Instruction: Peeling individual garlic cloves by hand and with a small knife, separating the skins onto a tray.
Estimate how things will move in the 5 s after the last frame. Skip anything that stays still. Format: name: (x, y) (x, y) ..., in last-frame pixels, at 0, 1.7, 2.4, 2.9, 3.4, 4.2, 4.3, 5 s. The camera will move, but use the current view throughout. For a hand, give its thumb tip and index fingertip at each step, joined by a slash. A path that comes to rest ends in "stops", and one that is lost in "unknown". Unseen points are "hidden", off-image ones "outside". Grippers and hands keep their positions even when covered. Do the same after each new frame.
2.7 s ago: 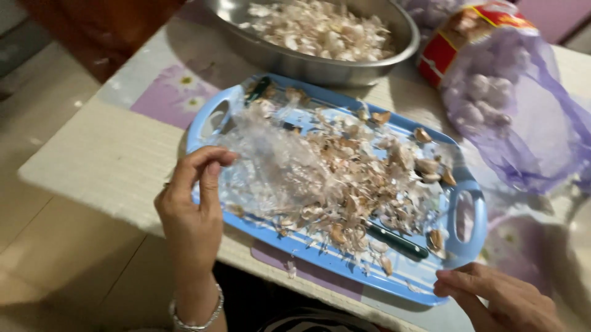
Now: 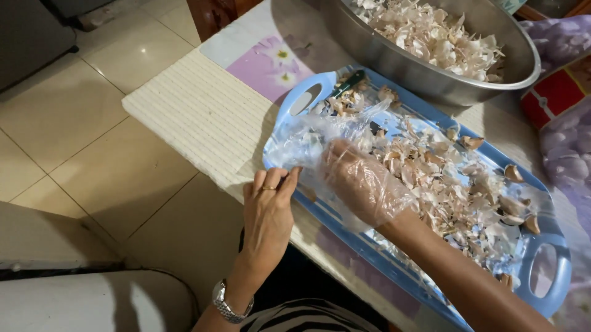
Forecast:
small knife with dark green handle: (465, 261) (465, 261) hidden hidden (565, 246) outside (577, 208) (539, 215)
garlic clove: (513, 206) (513, 206) (519, 189) (525, 176) (524, 187) (518, 179) (505, 184) (505, 190)
left hand: (286, 186)/(299, 171) (450, 107)/(436, 71) (570, 208)/(575, 221) (541, 190)/(559, 180) (535, 190)/(569, 171) (496, 207)/(513, 155) (527, 184)/(516, 173) (474, 191)/(511, 189)
right hand: (349, 144)/(346, 138) (392, 232)/(391, 244) (518, 259)/(506, 256) outside/(569, 276) outside outside outside/(583, 218) (553, 239)/(544, 204)

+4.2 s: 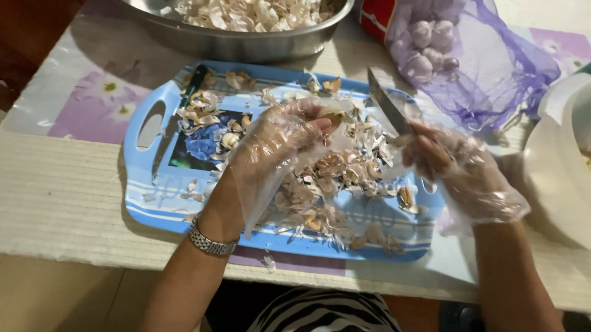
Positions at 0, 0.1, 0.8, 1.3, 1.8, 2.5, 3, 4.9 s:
small knife with dark green handle: (399, 122) (394, 118) (371, 139) (369, 140) (369, 132) (380, 132) (370, 152) (369, 157)
garlic clove: (331, 120) (339, 123) (343, 121) (350, 131) (354, 134) (348, 139) (355, 139) (353, 163)
left hand: (294, 170)/(296, 108) (322, 129)/(328, 115) (303, 151)/(335, 130) (294, 183)/(302, 129) (358, 164)/(357, 131) (303, 134)/(335, 134) (305, 151)/(346, 143) (328, 166)/(340, 154)
right hand: (477, 150)/(412, 135) (418, 138)/(401, 124) (383, 158)/(373, 126) (377, 154)/(364, 121) (378, 149)/(372, 127) (389, 147)/(367, 127) (378, 169)/(372, 144) (383, 173)/(377, 153)

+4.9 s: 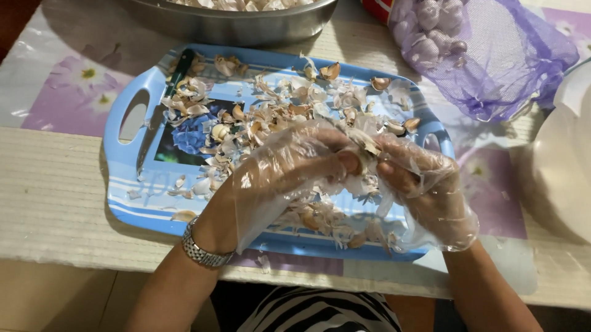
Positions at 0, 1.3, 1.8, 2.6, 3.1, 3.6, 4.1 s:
small knife with dark green handle: (371, 155) (380, 150) (380, 153) (389, 151) (419, 132) (385, 149) (369, 146)
garlic clove: (355, 162) (354, 133) (360, 135) (366, 155) (349, 167) (348, 146) (349, 133)
left hand: (327, 164)/(340, 151) (314, 112)/(326, 110) (297, 126)/(339, 124) (341, 136)/(356, 132) (335, 202)/(355, 164) (335, 154)/(357, 133) (277, 121)/(346, 130)
right hand: (386, 173)/(380, 151) (384, 171)/(387, 129) (387, 168)/(391, 162) (378, 162)/(393, 185) (418, 143)/(414, 148) (392, 168)/(376, 167) (383, 168)/(373, 131)

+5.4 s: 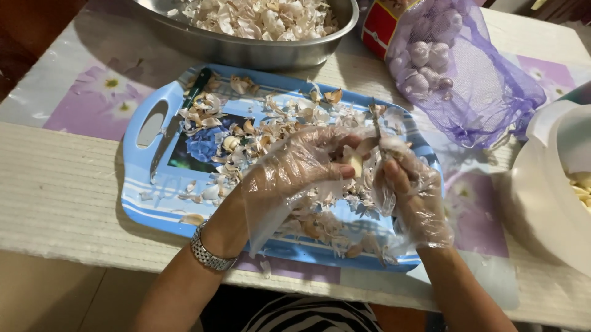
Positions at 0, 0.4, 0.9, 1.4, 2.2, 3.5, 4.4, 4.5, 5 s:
small knife with dark green handle: (381, 148) (389, 156) (377, 148) (392, 175) (350, 214) (360, 211) (351, 213) (349, 212) (356, 217)
garlic clove: (353, 163) (349, 162) (355, 167) (333, 166) (334, 203) (322, 209) (329, 220) (326, 213) (324, 218)
left hand: (342, 165)/(362, 139) (348, 166)/(359, 137) (312, 182)/(324, 136) (328, 185)/(341, 140) (324, 224)/(328, 197) (315, 224)/(325, 191) (325, 234)/(326, 201) (309, 214)/(323, 194) (326, 233)/(323, 208)
right hand: (390, 165)/(398, 141) (399, 179)/(387, 137) (382, 164)/(399, 114) (400, 191)/(386, 153) (361, 235)/(349, 205) (365, 233)/(355, 197) (359, 233)/(336, 211) (359, 233)/(337, 212) (364, 229)/(353, 204)

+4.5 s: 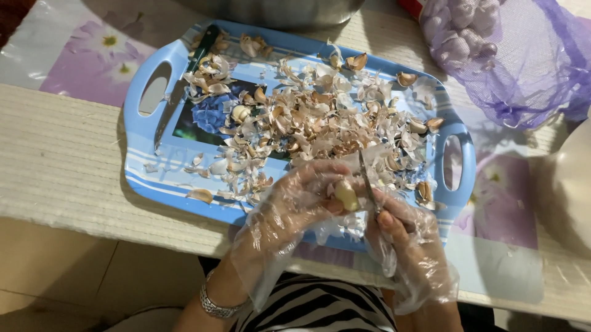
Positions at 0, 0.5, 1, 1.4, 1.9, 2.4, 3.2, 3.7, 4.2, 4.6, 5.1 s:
small knife with dark green handle: (371, 194) (378, 199) (361, 198) (366, 195) (361, 192) (409, 168) (367, 192) (361, 180) (360, 203) (359, 199) (368, 193)
garlic clove: (345, 195) (342, 199) (338, 195) (342, 192) (341, 193) (328, 201) (333, 175) (344, 188) (340, 183) (340, 183) (345, 195)
left hand: (326, 195)/(343, 173) (345, 217)/(342, 188) (300, 199)/(325, 173) (338, 219)/(324, 168) (336, 225)/(314, 167) (296, 210)/(302, 170) (315, 198)/(302, 149) (278, 196)/(333, 167) (331, 199)/(337, 170) (335, 194)/(336, 175) (312, 196)/(327, 159)
right hand: (382, 218)/(357, 194) (387, 214)/(375, 184) (372, 219)/(360, 167) (365, 244)/(366, 194) (373, 219)/(358, 208) (424, 194)/(400, 163) (377, 212)/(364, 169) (373, 207)/(357, 171) (379, 233)/(364, 185) (371, 226)/(363, 193) (383, 214)/(373, 218)

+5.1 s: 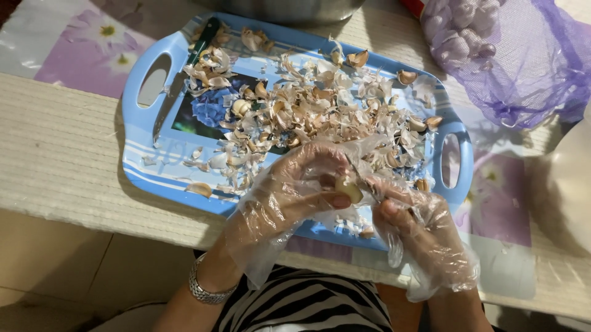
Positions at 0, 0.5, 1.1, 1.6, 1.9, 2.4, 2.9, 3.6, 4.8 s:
small knife with dark green handle: (369, 189) (386, 180) (369, 193) (384, 181) (392, 174) (400, 133) (380, 146) (375, 146) (377, 138)
garlic clove: (348, 189) (346, 186) (349, 187) (341, 185) (335, 177) (363, 126) (359, 125) (353, 138) (361, 136)
left hand: (316, 190)/(331, 154) (344, 210)/(330, 150) (316, 176)/(349, 146) (342, 203)/(354, 158) (333, 191)/(346, 165) (331, 124)/(363, 112) (325, 141)/(351, 109) (340, 147)/(349, 123) (343, 147)/(360, 121)
right hand: (384, 210)/(374, 214) (396, 194)/(376, 200) (383, 218)/(370, 194) (392, 201)/(384, 178) (402, 197)/(389, 168) (422, 158)/(399, 116) (394, 162)/(383, 149) (392, 165)/(367, 133) (395, 159)/(374, 130)

